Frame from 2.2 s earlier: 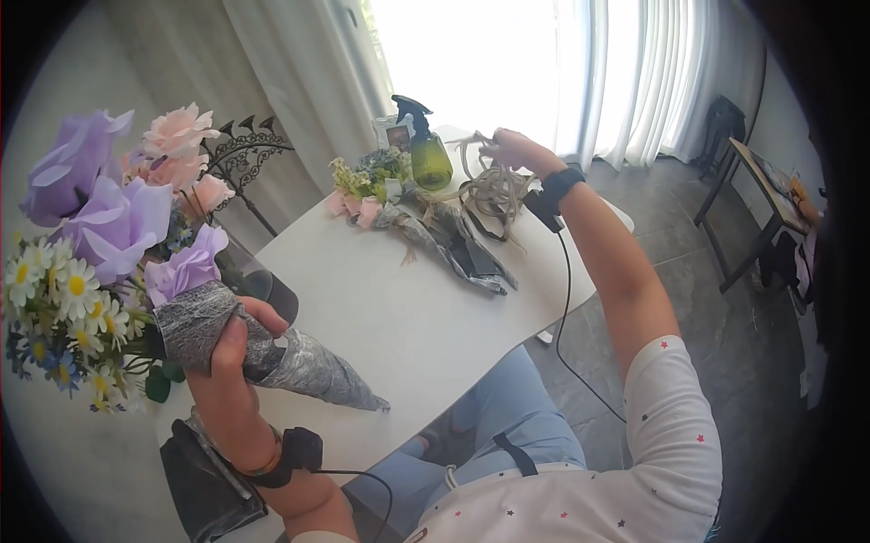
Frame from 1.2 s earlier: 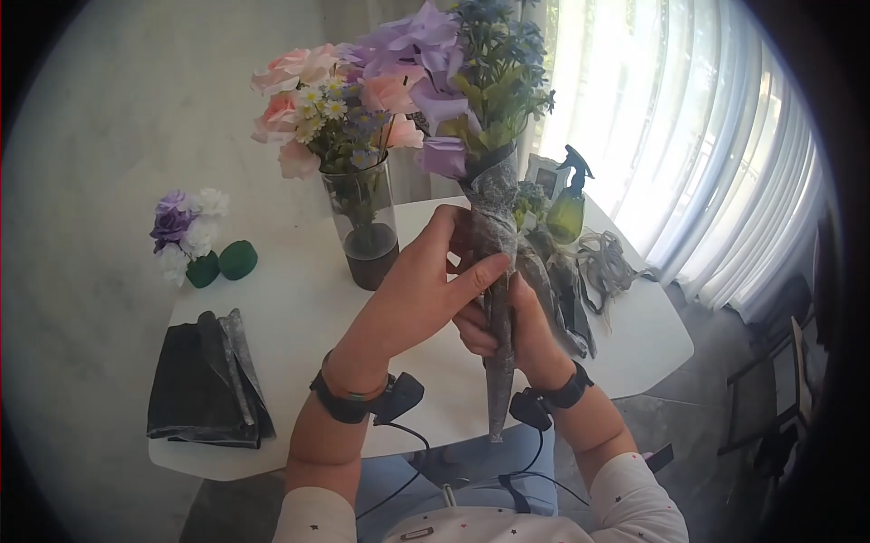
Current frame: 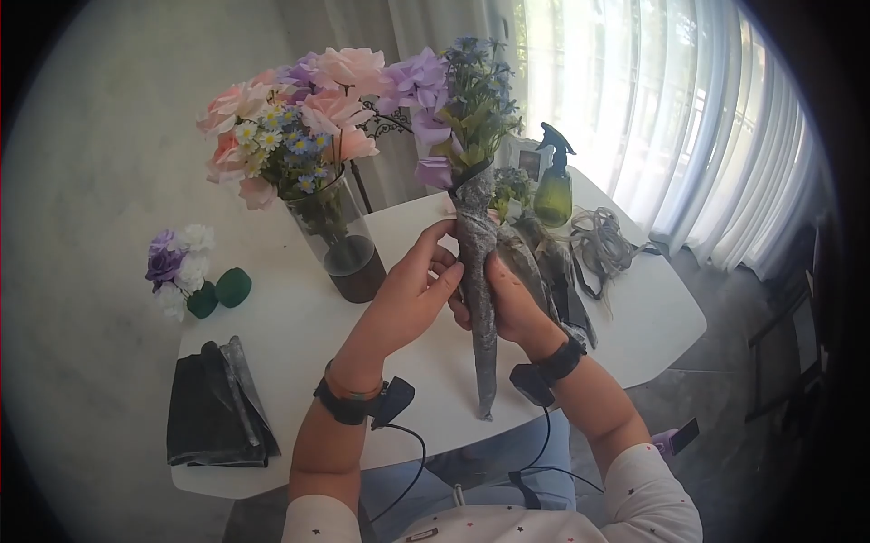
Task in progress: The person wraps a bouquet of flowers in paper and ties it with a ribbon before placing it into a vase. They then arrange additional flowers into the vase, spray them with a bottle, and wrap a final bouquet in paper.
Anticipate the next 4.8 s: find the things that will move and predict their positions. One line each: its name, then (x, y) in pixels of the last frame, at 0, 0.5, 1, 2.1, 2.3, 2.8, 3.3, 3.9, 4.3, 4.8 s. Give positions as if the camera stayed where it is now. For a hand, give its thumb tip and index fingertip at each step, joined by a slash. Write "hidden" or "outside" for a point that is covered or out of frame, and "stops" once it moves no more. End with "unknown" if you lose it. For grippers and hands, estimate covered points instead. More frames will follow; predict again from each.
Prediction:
silver-grey wrapping paper sheet: (478, 278) (490, 283) (465, 298) (466, 304) (450, 289) (439, 312) (453, 305) (436, 295) (427, 288) (416, 289)
purple rose stem: (421, 102) (451, 139) (452, 166) (520, 190) (535, 202) (516, 180) (469, 167) (515, 200) (517, 202) (537, 193)
white daisy sprig: (487, 102) (421, 160) (502, 173) (480, 178) (499, 185) (480, 164) (509, 182) (471, 194) (478, 191) (505, 172)
blue daisy sprig: (476, 81) (481, 118) (484, 149) hidden hidden (462, 159) (503, 155) (497, 158) (493, 161) (488, 164)
left hand: (461, 266)/(461, 232) (445, 265)/(459, 255) (416, 249)/(431, 245) (378, 240)/(395, 227) (333, 230)/(345, 213) (385, 273)/(367, 261) (406, 233)/(394, 252) (359, 225)/(356, 244) (318, 221)/(318, 242) (294, 223)/(299, 248)
right hand: (490, 255)/(453, 249) (491, 245)/(474, 234) (466, 285)/(453, 257) (488, 257)/(477, 246) (484, 255)/(482, 243) (472, 270)/(472, 237) (478, 264)/(472, 242) (479, 262)/(468, 251) (477, 270)/(467, 248) (485, 265)/(477, 241)

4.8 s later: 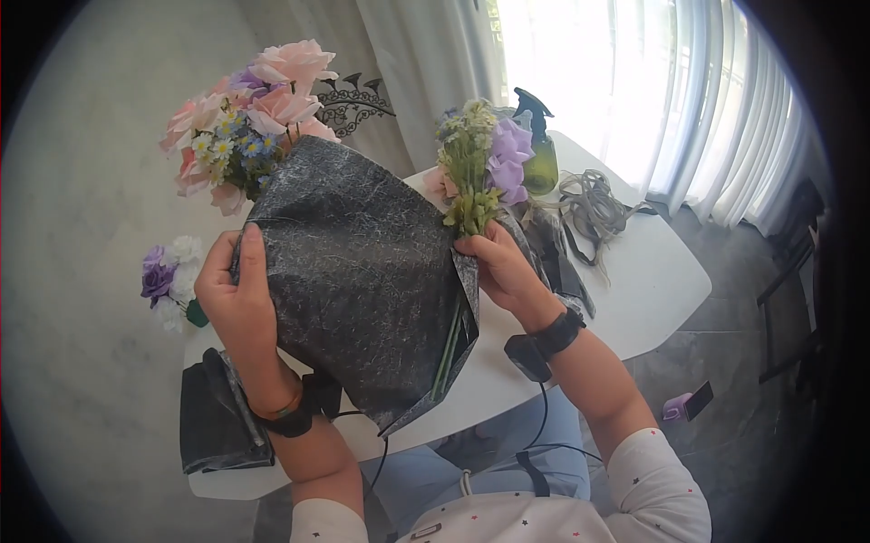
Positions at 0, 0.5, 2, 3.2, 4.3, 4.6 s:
silver-grey wrapping paper sheet: (360, 278) (346, 296) (217, 403) stops
purple rose stem: (508, 160) (535, 190) (463, 182) (481, 143) (398, 106) (390, 110)
white daisy sprig: (472, 143) (510, 168) (426, 180) (429, 132) (513, 163) (532, 170)
blue daisy sprig: (453, 136) (512, 133) (407, 174) (406, 127) (398, 106) (355, 104)
left hand: (249, 226)/(260, 249) (235, 248)/(241, 269) (192, 396)/(168, 382) (458, 295)/(481, 313) (398, 271)/(405, 271) (380, 265)/(384, 253)
right hand: (461, 242)/(452, 217) (470, 237)/(464, 223) (455, 261)/(450, 253) (444, 271)/(433, 253) (439, 265)/(433, 257) (452, 245)/(446, 233)

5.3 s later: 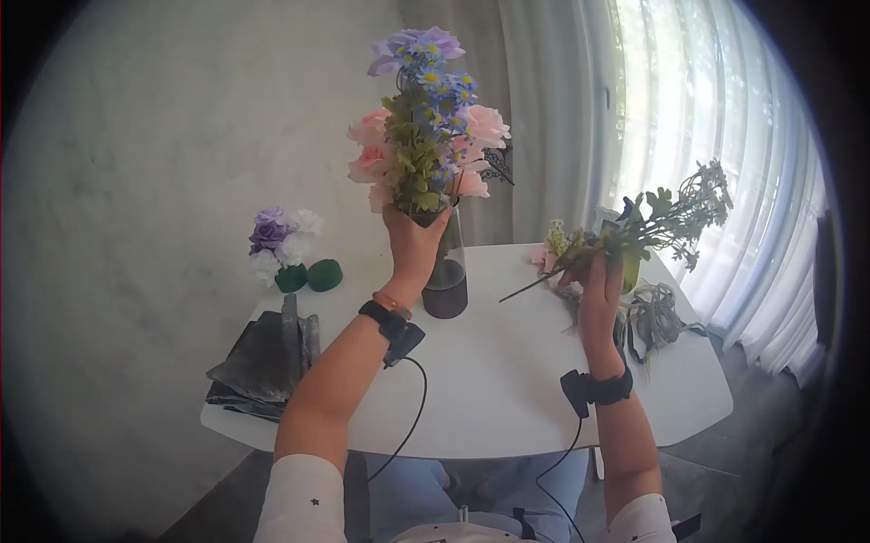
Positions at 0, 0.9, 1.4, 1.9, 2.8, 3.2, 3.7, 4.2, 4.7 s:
purple rose stem: (419, 75) (406, 112) (376, 118) (375, 117) (384, 98) (390, 86) (356, 77) (380, 63) (369, 74)
white daisy sprig: (652, 224) (446, 66) (425, 56) (399, 120) (406, 157) stops
blue daisy sprig: (432, 109) (346, 116) (325, 137) (325, 135) (325, 121) (284, 143) (348, 112) (382, 111) (352, 127)
left hand: (448, 210)/(401, 190) (410, 205)/(387, 199) (394, 200)/(392, 197) (392, 200)/(393, 197) (371, 191)/(363, 192) (337, 192)/(329, 188) (383, 194)/(388, 187) (426, 208)/(398, 196) (416, 205)/(407, 194)
right hand: (602, 251)/(590, 244) (433, 146)/(434, 144) (425, 127)/(434, 119) (410, 168)/(414, 147) (425, 187)/(427, 160) (372, 199)/(380, 192) (365, 166)/(368, 168) (385, 123)/(388, 133) (375, 128)/(368, 122)

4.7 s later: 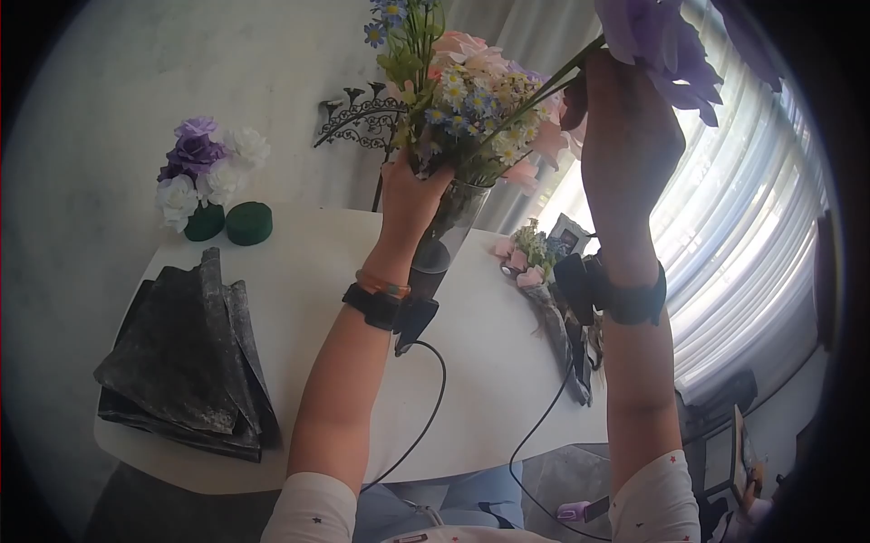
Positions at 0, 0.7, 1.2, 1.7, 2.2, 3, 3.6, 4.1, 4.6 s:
purple rose stem: (659, 48) (504, 41) (522, 59) (629, 71) (529, 78) (624, 60) (570, 67) (554, 60) (525, 65)
blue daisy sprig: (405, 41) (394, 57) (384, 53) (386, 64) (388, 71) (392, 83) (391, 83) (375, 53) (370, 35)
right hand: (585, 80)/(581, 66) (483, 71)/(495, 85) (504, 118)/(503, 125) (547, 113)/(547, 102) (501, 122)/(503, 109) (586, 54)/(570, 61) (620, 18)/(602, 32) (528, 85)/(527, 85) (505, 143)/(506, 127)

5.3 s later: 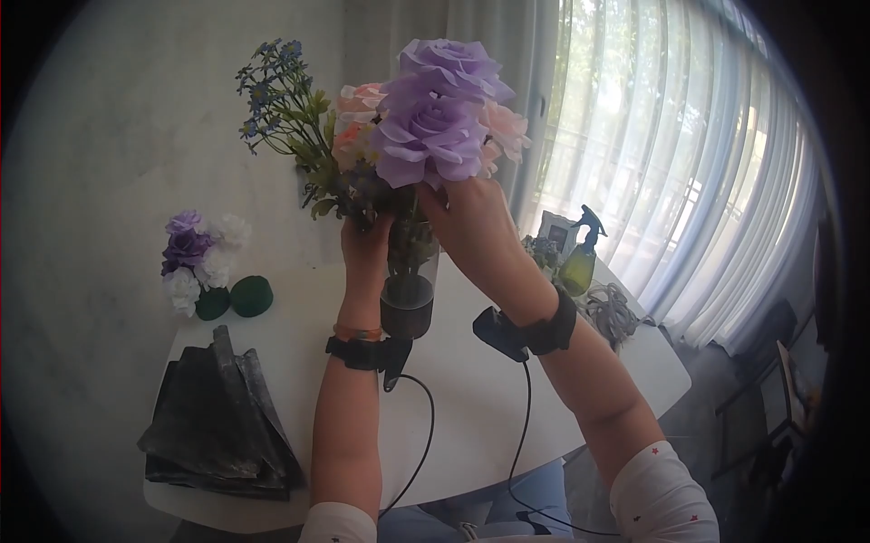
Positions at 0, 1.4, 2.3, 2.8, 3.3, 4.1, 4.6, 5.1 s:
purple rose stem: (435, 115) (422, 78) (374, 83) (438, 44) (444, 47) (443, 51) (432, 35) (440, 41)
blue daisy sprig: (292, 109) (293, 115) (287, 117) (296, 105) (304, 95) (312, 97) (353, 89) (337, 101)
left hand: (394, 210)/(380, 200) (391, 206)/(375, 195) (390, 206)/(375, 194) (397, 207)/(375, 193) (403, 207)/(377, 196) (398, 206)/(374, 188) (397, 215)/(368, 191) (383, 217)/(353, 196)
right hand: (418, 192)/(429, 196) (425, 33)/(424, 27) (383, 125)/(383, 121) (417, 62)/(421, 68) (430, 69)/(421, 67) (452, 39)/(437, 64) (415, 42)/(417, 64) (405, 97)/(419, 85)

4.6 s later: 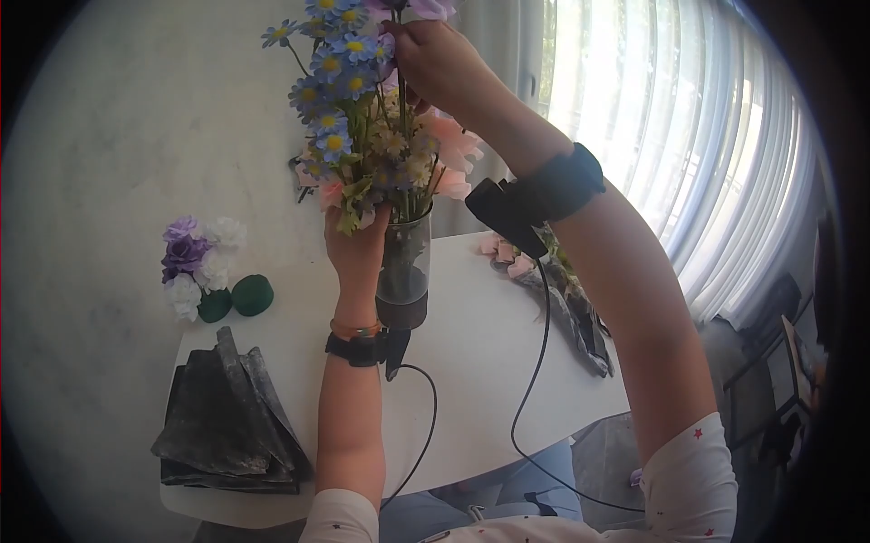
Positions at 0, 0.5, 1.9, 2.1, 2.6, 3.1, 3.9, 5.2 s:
purple rose stem: (405, 24) (410, 31) (517, 75) (490, 78) (438, 75) (487, 60) (449, 71) (470, 88)
blue daisy sprig: (333, 84) (318, 98) (291, 104) (340, 104) (325, 113) (366, 113) (328, 110) (301, 113)
left hand: (386, 206)/(356, 184) (373, 209)/(342, 191) (368, 192)/(346, 176) (369, 195)/(346, 180) (370, 194)/(352, 180) (369, 200)/(340, 185) stops
right hand: (387, 33)/(392, 54) (379, 92)/(393, 77) (421, 155)/(414, 169) (406, 158)/(402, 169) (406, 139)/(407, 142) (429, 146)/(405, 140) (419, 189)/(406, 174) (429, 190)/(424, 160)

